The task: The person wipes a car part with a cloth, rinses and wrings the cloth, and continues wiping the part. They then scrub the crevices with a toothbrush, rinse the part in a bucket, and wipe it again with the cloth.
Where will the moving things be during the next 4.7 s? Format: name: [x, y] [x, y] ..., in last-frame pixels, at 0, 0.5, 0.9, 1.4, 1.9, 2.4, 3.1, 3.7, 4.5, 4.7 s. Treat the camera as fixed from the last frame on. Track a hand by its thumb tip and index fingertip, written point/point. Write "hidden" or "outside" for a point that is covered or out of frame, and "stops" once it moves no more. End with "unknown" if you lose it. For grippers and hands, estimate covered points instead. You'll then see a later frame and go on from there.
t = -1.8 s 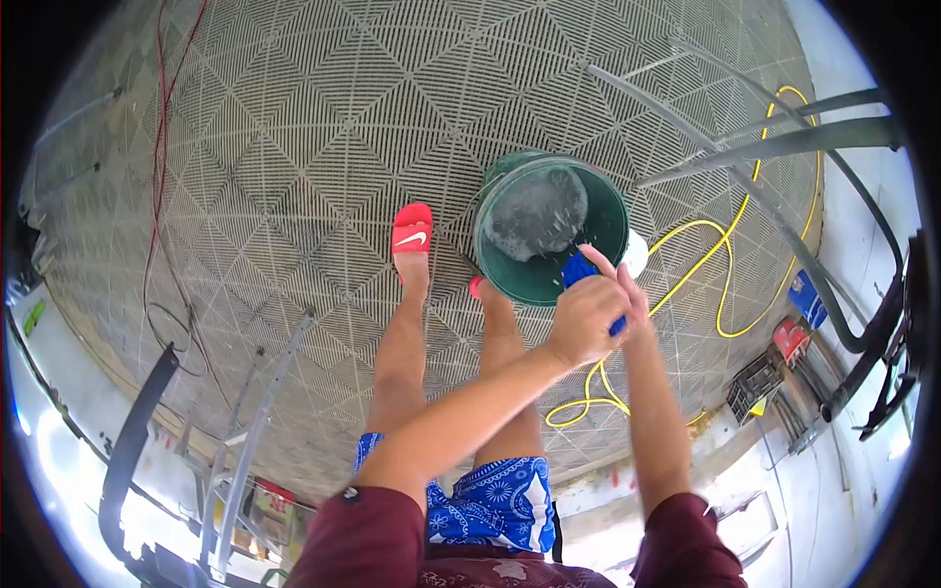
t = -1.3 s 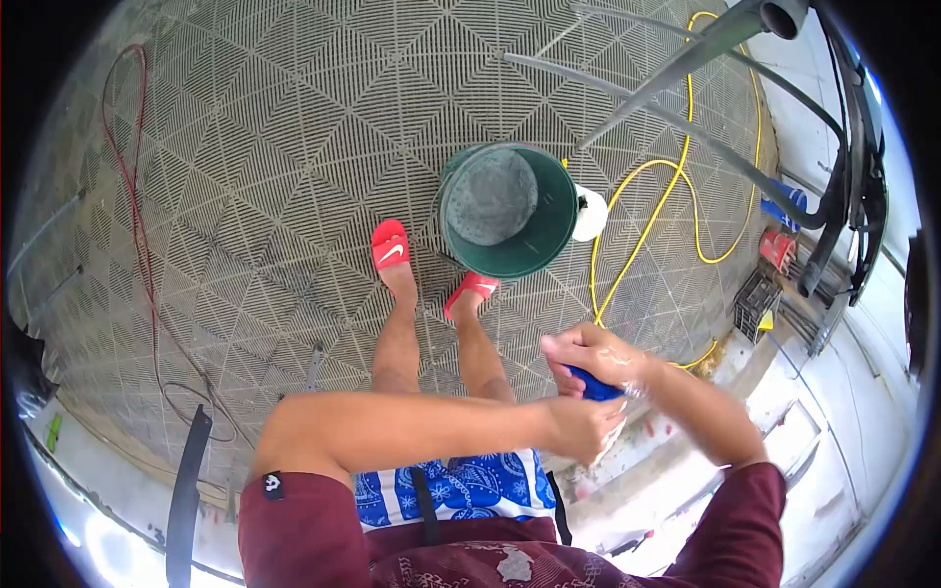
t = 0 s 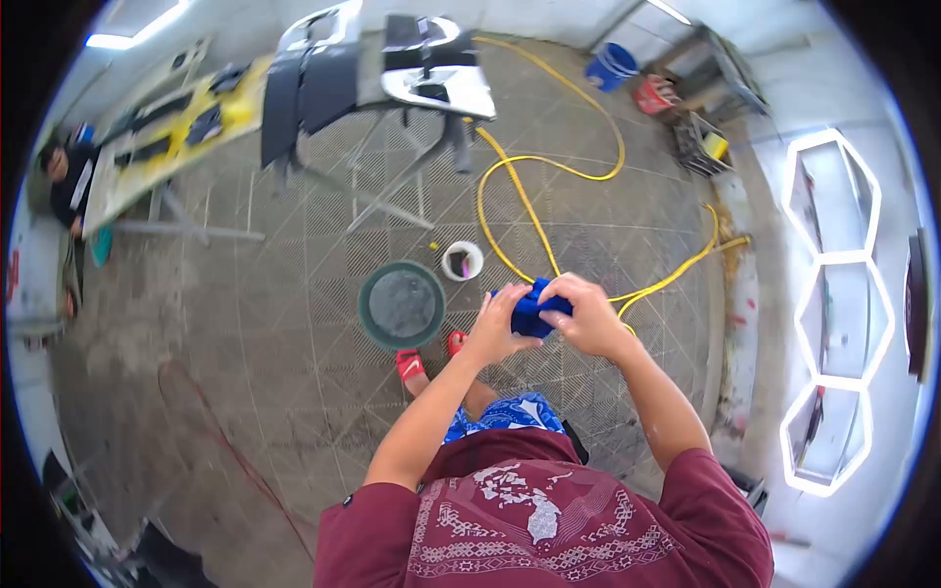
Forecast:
blue cloth: [538, 310] [724, 346] [822, 355] [840, 352] [837, 325] [740, 338] [779, 298] [810, 375] [778, 331] [789, 334]
left hand: [537, 336]/[526, 283] [699, 303]/[695, 291] [807, 312]/[820, 297] [804, 321]/[798, 314] [805, 337]/[833, 295] [760, 301]/[761, 318] [796, 291]/[788, 282] [813, 369]/[812, 383] [768, 309]/[767, 307] [781, 322]/[785, 313]
right hand: [548, 316]/[547, 297] [797, 339]/[792, 334] [879, 352]/[874, 343] [895, 351]/[890, 342] [862, 325]/[857, 312] [722, 337]/[742, 314] [774, 303]/[778, 273] [807, 337]/[824, 338] [792, 353]/[786, 350] [804, 330]/[800, 339]

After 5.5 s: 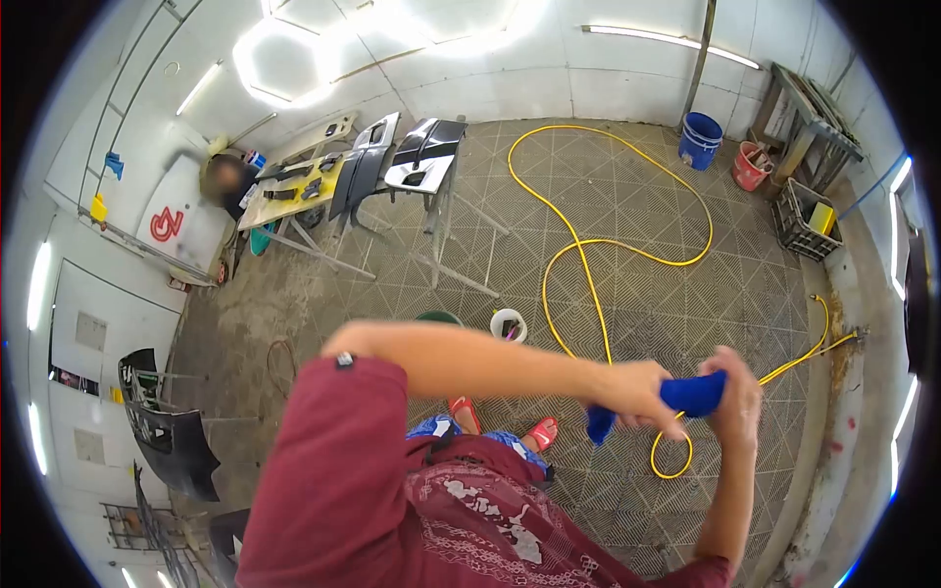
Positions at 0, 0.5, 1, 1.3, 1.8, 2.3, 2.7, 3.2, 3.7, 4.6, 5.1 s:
blue cloth: [679, 397] [623, 399] [641, 379] [688, 404] [624, 404] [665, 388] [665, 296] [642, 165] [607, 28] [681, 126] [634, 96]
left hand: [679, 432]/[658, 420] [622, 373]/[629, 362] [646, 368]/[643, 349] [675, 372]/[708, 424] [613, 370]/[624, 357] [680, 398]/[674, 387] [640, 284]/[641, 238] [673, 167]/[678, 173] [576, 1]/[591, 6] [682, 138]/[685, 138] [641, 102]/[625, 98]
right hand: [699, 379]/[717, 350] [596, 414]/[602, 414] [649, 400]/[631, 373] [677, 385]/[710, 381] [589, 429]/[595, 412] [657, 407]/[651, 409] [669, 324]/[697, 303] [622, 172]/[603, 152] [677, 16]/[668, 29] [643, 99]/[653, 110] [633, 82]/[636, 88]

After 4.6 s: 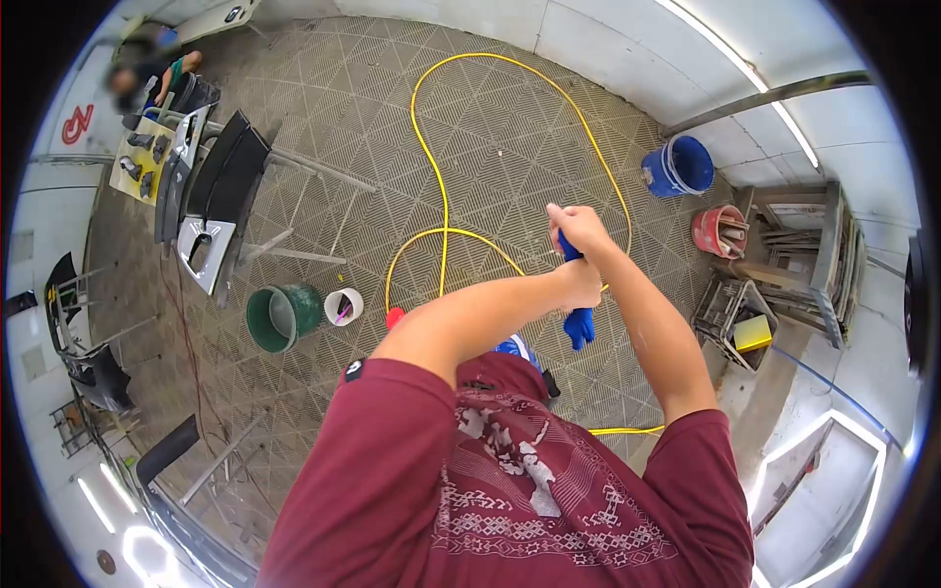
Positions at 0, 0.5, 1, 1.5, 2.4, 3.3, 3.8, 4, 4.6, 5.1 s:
blue cloth: [576, 287] [488, 254] [357, 310] [237, 282] [208, 176] [201, 199] [219, 156] [243, 127] [216, 159] [216, 150]
glossy black and chrome car part: [221, 203] [221, 203] [221, 203] [221, 203] [235, 209] [245, 204] [240, 210] stops
left hand: [566, 299]/[574, 294] [496, 267]/[485, 227] [372, 302]/[362, 269] [201, 300]/[206, 285] [172, 265]/[176, 271] [176, 260]/[184, 263] [176, 260]/[183, 262] [176, 259]/[184, 261] [178, 260]/[186, 263] [179, 259]/[193, 261]
right hand: [546, 208]/[552, 231] [494, 241]/[503, 240] [308, 305]/[313, 299] [261, 252]/[259, 232] [202, 208]/[203, 205] [188, 229]/[190, 223] [201, 185]/[213, 179] [217, 125]/[231, 128] [201, 189]/[208, 182] [217, 174]/[211, 162]

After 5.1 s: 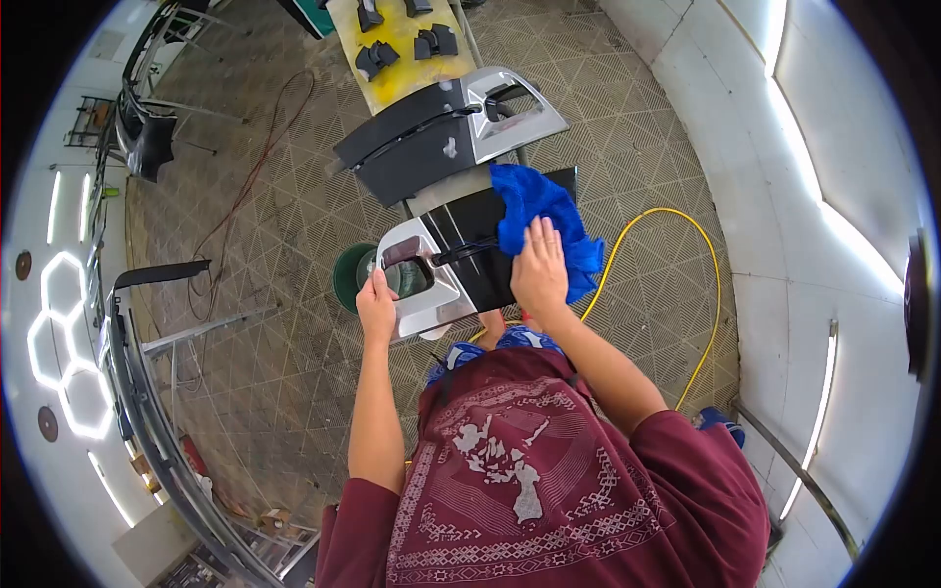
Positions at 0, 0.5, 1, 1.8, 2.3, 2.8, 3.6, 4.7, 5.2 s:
blue cloth: [544, 223] [477, 246] [522, 228] [586, 201] [506, 246] [497, 240] [483, 230] [566, 259] [353, 296]
glossy black and chrome car part: [473, 256] [477, 253] [469, 255] [480, 256] [448, 266] [399, 284] [406, 279] [419, 274] [407, 279]
left hand: [378, 266]/[389, 271] [378, 271]/[381, 267] [372, 268]/[384, 270] [373, 272]/[386, 280] [372, 278]/[370, 273] [363, 280]/[365, 273] [364, 276]/[371, 269] [362, 273]/[366, 265] [329, 286]/[370, 272]
right hand: [520, 254]/[525, 227] [451, 275]/[448, 263] [500, 253]/[500, 235] [601, 213]/[605, 203] [466, 281]/[467, 265] [482, 270]/[474, 257] [436, 233]/[442, 221] [556, 189]/[581, 183] [342, 286]/[347, 263]

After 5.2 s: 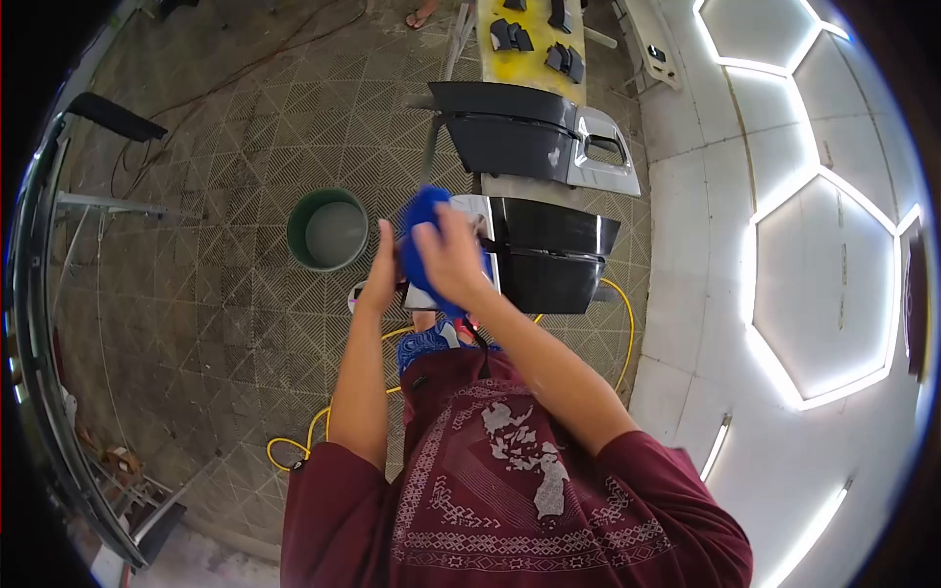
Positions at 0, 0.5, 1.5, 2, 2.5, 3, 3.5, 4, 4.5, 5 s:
blue cloth: [426, 243] [442, 222] [489, 273] [482, 282] [518, 291] [523, 289] [443, 288] [528, 295] [507, 263] [535, 239]
left hand: [381, 216]/[420, 225] [370, 223]/[409, 221] [423, 224]/[421, 213] [422, 224]/[420, 213] [424, 222]/[422, 210] [419, 222]/[426, 214] [401, 214]/[428, 218] [408, 219]/[422, 218] [420, 225]/[429, 225] [422, 228]/[419, 216]
right hand: [423, 226]/[435, 204] [424, 215]/[444, 192] [498, 270]/[483, 241] [476, 271]/[470, 246] [520, 273]/[507, 257] [509, 286]/[503, 266] [431, 315]/[432, 282] [526, 304]/[532, 281] [519, 218]/[533, 207] [480, 225]/[521, 203]

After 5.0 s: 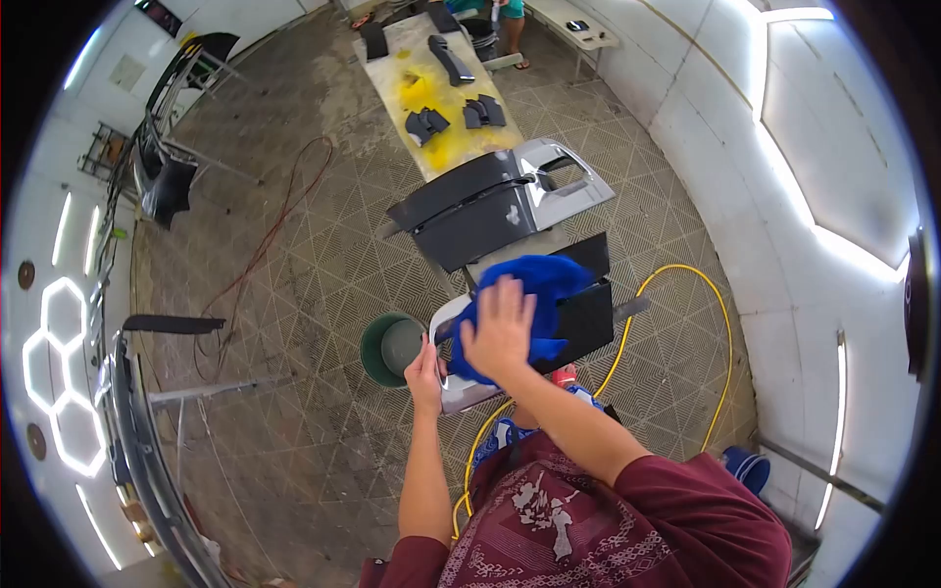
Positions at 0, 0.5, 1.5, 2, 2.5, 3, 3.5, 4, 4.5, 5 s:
blue cloth: [522, 306] [587, 283] [479, 449] [424, 489] [360, 412] [438, 326] [554, 293] [531, 299] [531, 299] hidden
glossy black and chrome car part: [522, 320] [523, 321] [524, 320] [524, 320] [522, 326] [598, 375] [655, 389] [291, 455] [311, 466] [339, 451]
left hand: [429, 342]/[428, 330] [430, 341]/[431, 329] [489, 454]/[513, 429] [386, 486]/[403, 466] [303, 403]/[332, 387] [452, 287]/[448, 292] [552, 309]/[534, 270] [258, 475]/[271, 455] [297, 483]/[299, 481] [323, 465]/[323, 458]
right hand: [469, 320]/[493, 282] [631, 244]/[639, 236] [537, 490]/[526, 462] [469, 464]/[479, 430] [551, 355]/[537, 356] [643, 405]/[634, 392] [685, 438]/[683, 421] [328, 466]/[331, 460] [451, 411]/[449, 408] [456, 422]/[460, 422]

